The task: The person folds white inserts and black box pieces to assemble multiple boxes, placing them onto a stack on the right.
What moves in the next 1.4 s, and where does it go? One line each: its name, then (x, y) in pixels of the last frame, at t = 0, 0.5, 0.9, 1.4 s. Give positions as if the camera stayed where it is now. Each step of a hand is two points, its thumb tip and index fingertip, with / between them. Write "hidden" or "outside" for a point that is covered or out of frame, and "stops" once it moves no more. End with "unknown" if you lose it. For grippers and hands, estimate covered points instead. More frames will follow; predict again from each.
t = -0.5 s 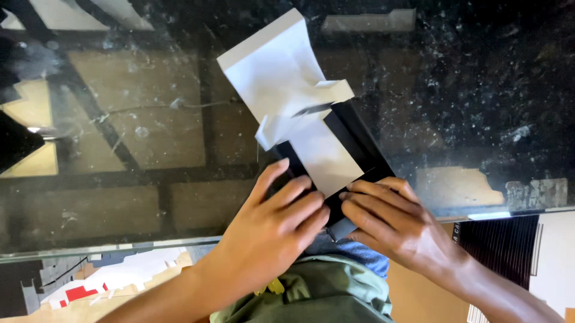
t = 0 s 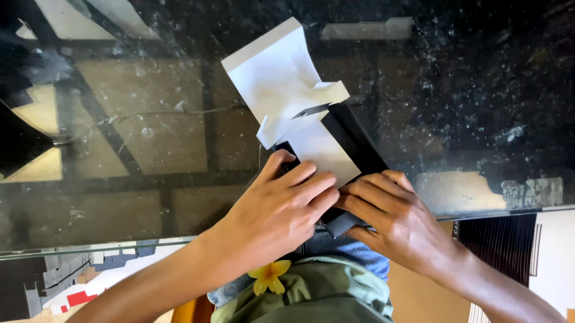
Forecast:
black cardboard box with white interior and open lid: (311, 136) (310, 135) (311, 132) (323, 124)
left hand: (313, 203)/(319, 201) (326, 208)/(322, 207) (310, 205)/(314, 212) (311, 194)/(319, 189)
right hand: (346, 216)/(340, 204) (349, 214)/(350, 207) (340, 220)/(340, 199) (320, 234)/(333, 185)

